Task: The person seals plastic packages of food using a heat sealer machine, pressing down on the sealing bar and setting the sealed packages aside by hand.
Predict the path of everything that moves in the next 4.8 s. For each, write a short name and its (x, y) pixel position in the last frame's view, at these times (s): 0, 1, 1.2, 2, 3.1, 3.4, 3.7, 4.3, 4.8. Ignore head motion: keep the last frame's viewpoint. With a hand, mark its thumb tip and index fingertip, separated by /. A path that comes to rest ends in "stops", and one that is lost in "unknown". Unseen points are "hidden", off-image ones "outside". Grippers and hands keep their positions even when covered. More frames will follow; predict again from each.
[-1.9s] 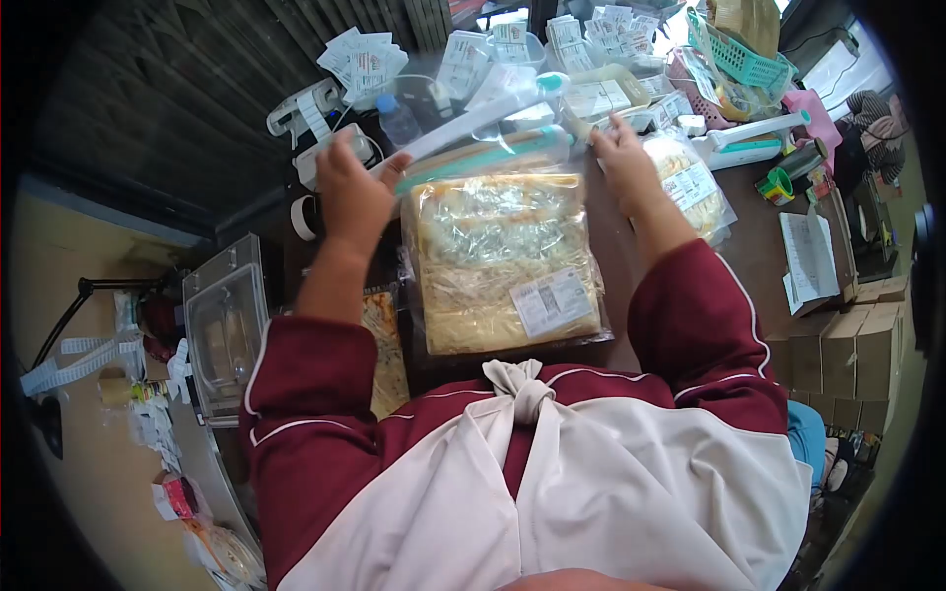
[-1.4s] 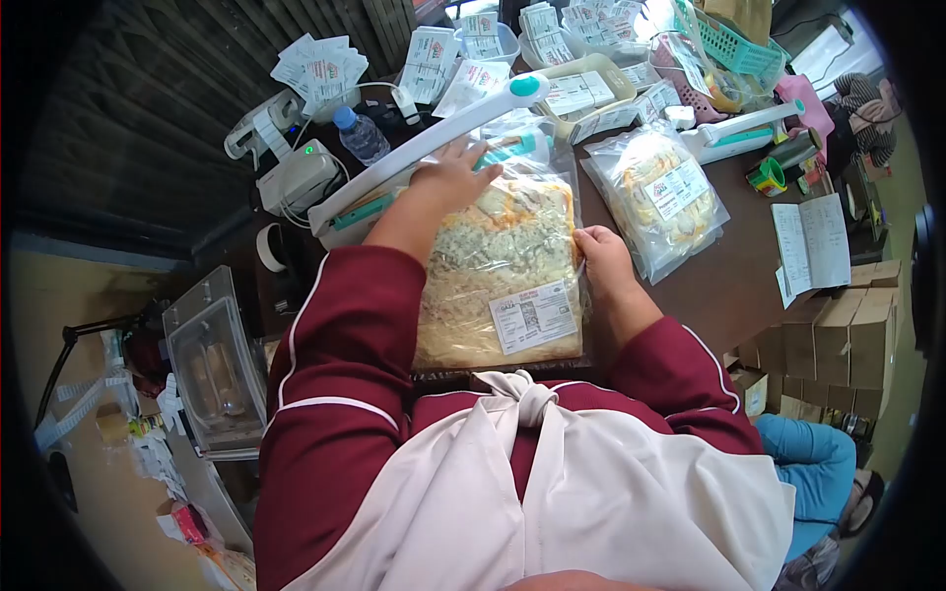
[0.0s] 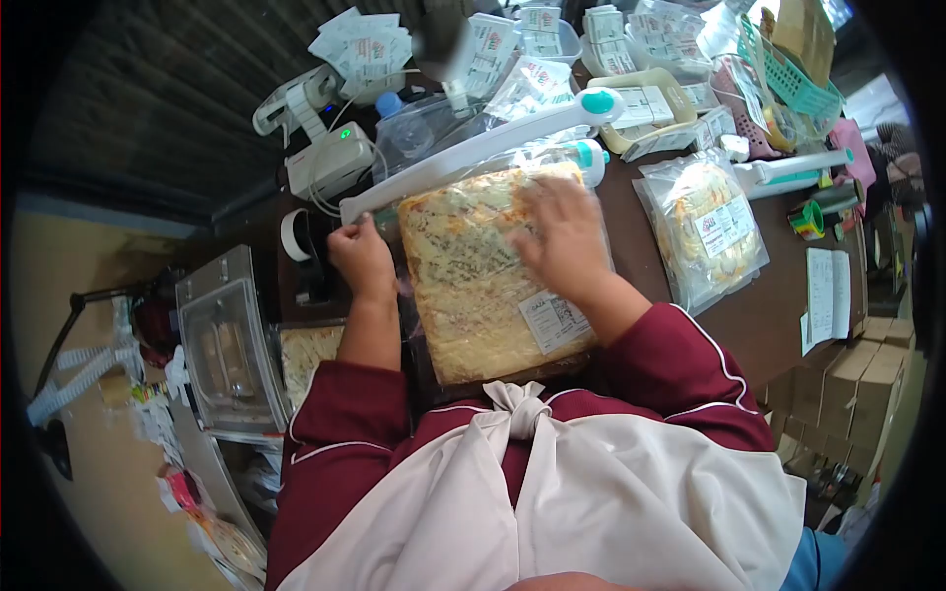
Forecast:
square pizza in clear plastic bag: (495, 273) (523, 266) (523, 266) (523, 266) (513, 281) (508, 286) (512, 305) (539, 325) (524, 342)
white and teal heat sealer: (476, 155) (504, 161) (503, 163) (497, 166) (484, 136) (469, 161) stops
left hand: (363, 211)/(360, 222) (480, 145)/(472, 151) (480, 145)/(473, 151) (479, 147)/(474, 155) (413, 180)/(385, 171) (417, 256)/(414, 251) (433, 272)/(428, 263) (441, 372)/(422, 351) (427, 370)/(432, 374)
right hand: (511, 238)/(526, 189) (560, 120)/(566, 123) (561, 123)/(561, 125) (562, 120)/(563, 124) (587, 212)/(593, 210) (570, 224)/(572, 230) (567, 256)/(570, 243) (640, 326)/(649, 286) (636, 357)/(630, 356)

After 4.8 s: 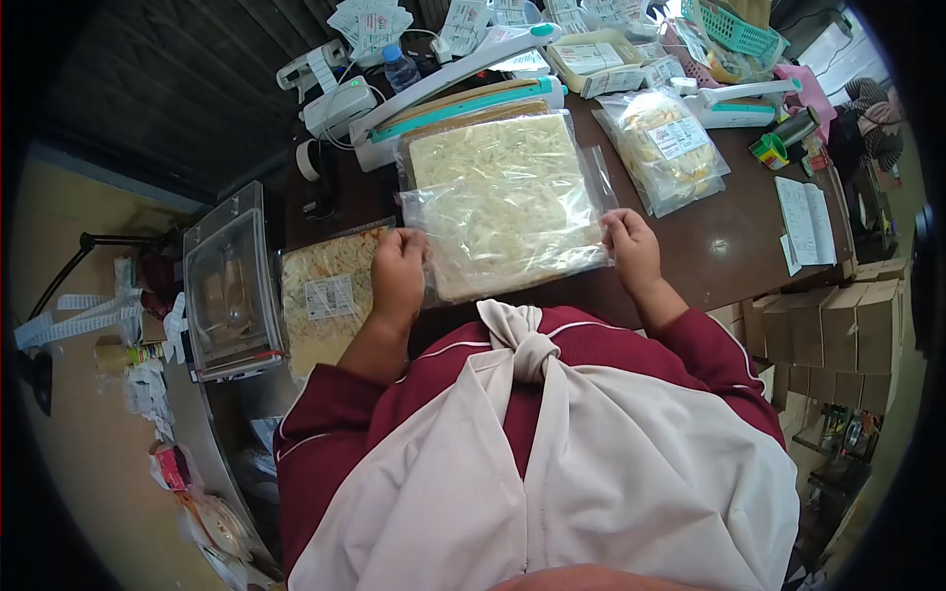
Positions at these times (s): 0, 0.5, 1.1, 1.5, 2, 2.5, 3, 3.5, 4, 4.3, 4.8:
square pizza in clear plastic bag: (503, 204) (499, 199) (500, 195) (498, 194) (489, 189) (491, 193) (493, 197) (498, 192) (505, 190) (506, 188) (508, 181)
left hand: (417, 233)/(422, 240) (418, 223)/(408, 225) (478, 221)/(444, 176) (444, 210)/(408, 174) (309, 187)/(310, 195) (316, 219)/(316, 221) (425, 168)/(428, 165) (388, 144)/(372, 124) (311, 192)/(313, 196) (298, 204)/(303, 205) (295, 185)/(284, 196)
right hand: (607, 221)/(602, 225) (527, 234)/(517, 195) (558, 201)/(557, 162) (471, 241)/(459, 198) (472, 241)/(458, 197) unknown

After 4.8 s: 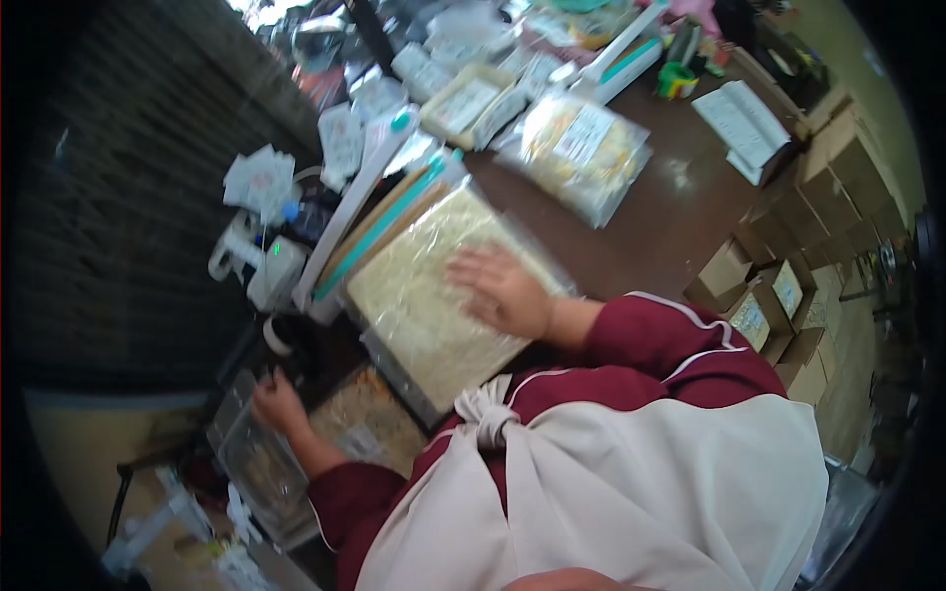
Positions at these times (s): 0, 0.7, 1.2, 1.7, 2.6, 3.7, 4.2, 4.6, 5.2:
square pizza in clear plastic bag: (443, 293) (449, 303) (447, 293) (464, 281) (583, 245) (643, 246) (654, 230) (663, 222) (670, 216)
left hand: (275, 370)/(271, 382) (477, 245)/(471, 210) (372, 344)/(362, 347) (403, 361)/(425, 355) (531, 289)/(531, 256) (618, 258)/(605, 232) (476, 362)/(474, 353) (457, 478)/(456, 472) (456, 487)/(452, 483)
right hand: (467, 312)/(449, 273) (500, 320)/(484, 274) (497, 309)/(484, 270) (453, 409)/(439, 399) (704, 181)/(692, 182) (721, 218)/(720, 230) (684, 220)/(695, 194) (642, 248)/(646, 217) (605, 270)/(600, 238)

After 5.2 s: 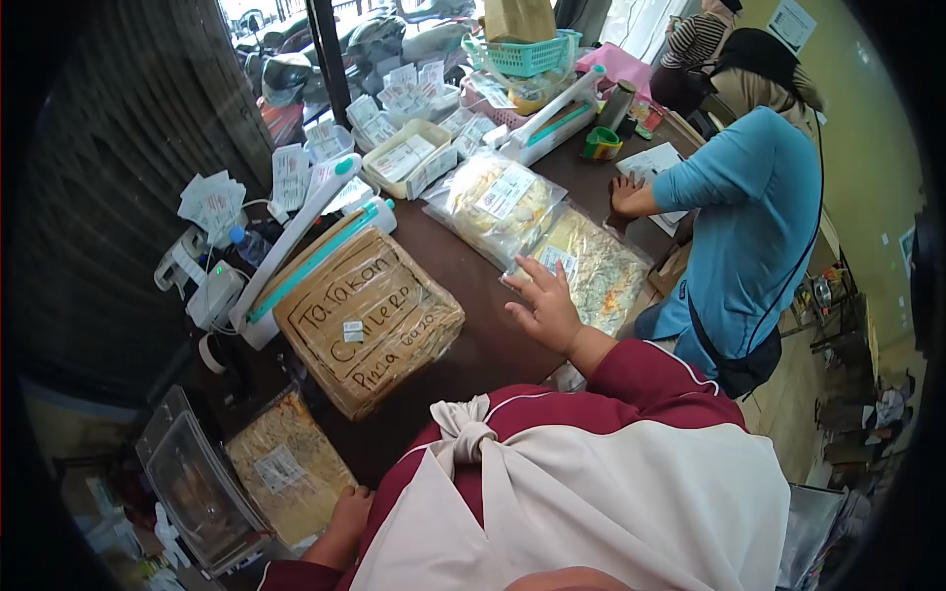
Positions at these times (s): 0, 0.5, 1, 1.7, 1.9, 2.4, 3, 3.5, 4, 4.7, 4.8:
square pizza in clear plastic bag: (288, 470) (257, 456) (299, 410) (373, 324) (376, 325) (389, 320) (377, 319) (347, 320) (352, 312) (363, 310) (363, 310)
left hand: (377, 515)/(374, 511) (188, 457)/(185, 462) (132, 416)/(140, 415) (300, 272)/(284, 252) (348, 283)/(346, 261) (325, 233)/(307, 239) (273, 297)/(277, 305) (252, 307)/(260, 311) (284, 216)/(282, 227) (304, 236)/(305, 243) (305, 237)/(305, 244)
right hand: (511, 308)/(507, 280) (454, 374)/(438, 355) (427, 341)/(391, 310) (419, 250)/(427, 265) (438, 274)/(437, 278) (452, 267)/(450, 271) (422, 238)/(422, 253) (355, 262)/(354, 233) (337, 302)/(324, 263) (336, 193)/(345, 192) (339, 199)/(346, 202)

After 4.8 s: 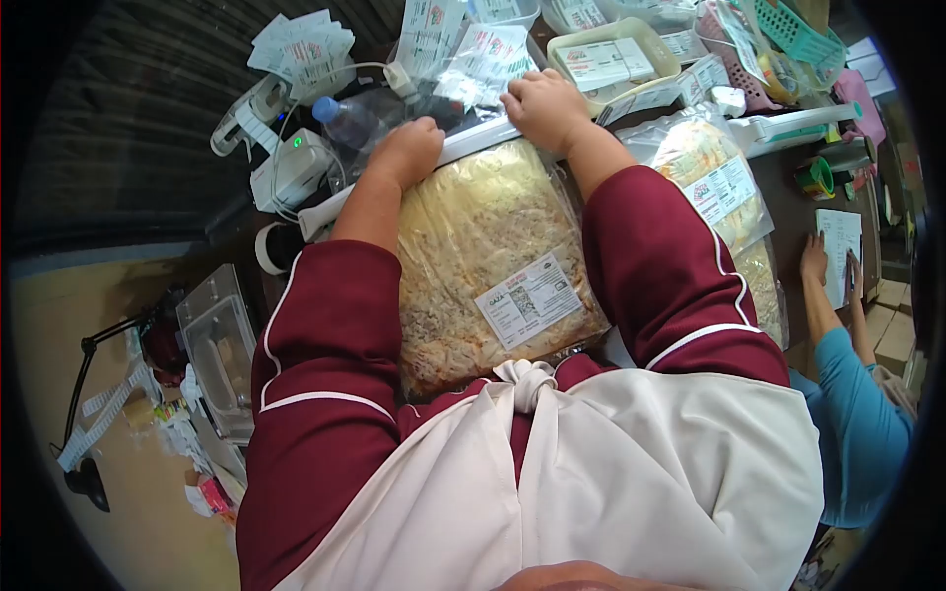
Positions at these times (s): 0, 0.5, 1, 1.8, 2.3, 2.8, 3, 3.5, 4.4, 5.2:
square pizza in clear plastic bag: (492, 266) (492, 266) (492, 266) (463, 272) (471, 272) (518, 265) (518, 266) (518, 266) (492, 269) (426, 326)
white and teal heat sealer: (449, 151) (450, 151) (451, 152) (430, 160) (439, 131) (459, 157) (459, 152) (428, 159) (445, 141) (423, 158)
left hand: (434, 132)/(432, 136) (432, 134)/(434, 138) (429, 132)/(430, 137) (344, 234)/(338, 241) (352, 178)/(333, 176) (514, 99)/(502, 102) (512, 102)/(500, 101) (516, 101)/(504, 102) (507, 133)/(492, 126) (340, 309)/(325, 277)
right hand: (505, 97)/(513, 99) (508, 101)/(511, 101) (504, 101)/(509, 103) (543, 187)/(555, 182) (538, 178)/(550, 193) (546, 179)/(553, 197) (572, 102)/(580, 100) (521, 100)/(520, 97) (562, 160)/(565, 165) (629, 216)/(636, 230)

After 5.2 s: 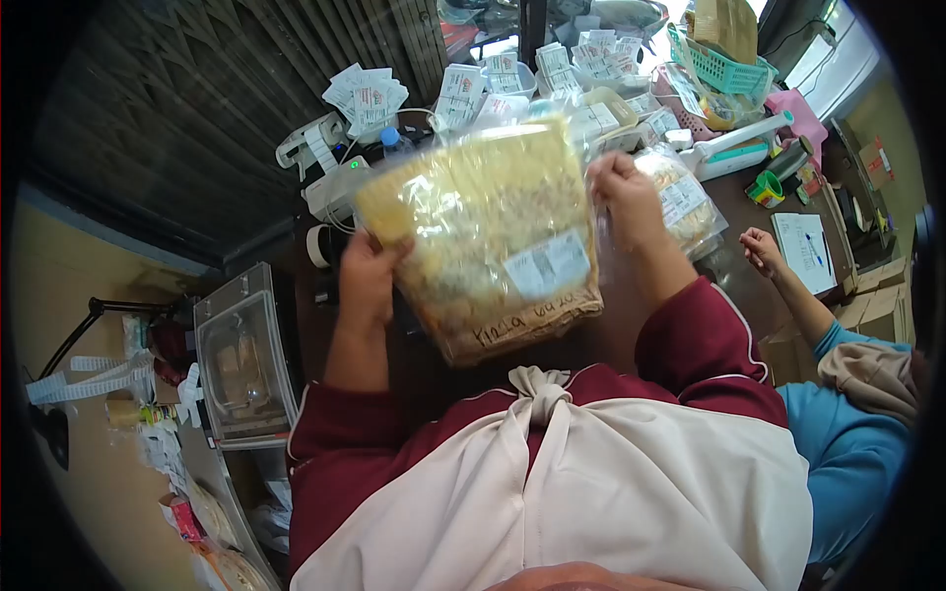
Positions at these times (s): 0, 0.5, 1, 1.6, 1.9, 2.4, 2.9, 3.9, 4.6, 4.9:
square pizza in clear plastic bag: (480, 222) (502, 287) (500, 287) (493, 279) (490, 277) (489, 278) (482, 280) (485, 283) (503, 280) (492, 278)
left hand: (407, 237)/(397, 218) (434, 358)/(434, 345) (433, 311)/(431, 320) (417, 284)/(402, 279) (498, 315)/(485, 270) (487, 304)/(466, 260) (314, 277)/(315, 278) (347, 297)/(340, 296) (450, 244)/(445, 221) (316, 251)/(300, 252)
right hand: (594, 166)/(599, 174) (601, 305)/(595, 298) (610, 281)/(609, 286) (517, 320)/(511, 276) (519, 319)/(512, 274) (493, 306)/(481, 269) (475, 314)/(464, 276) (475, 316)/(466, 275) unknown

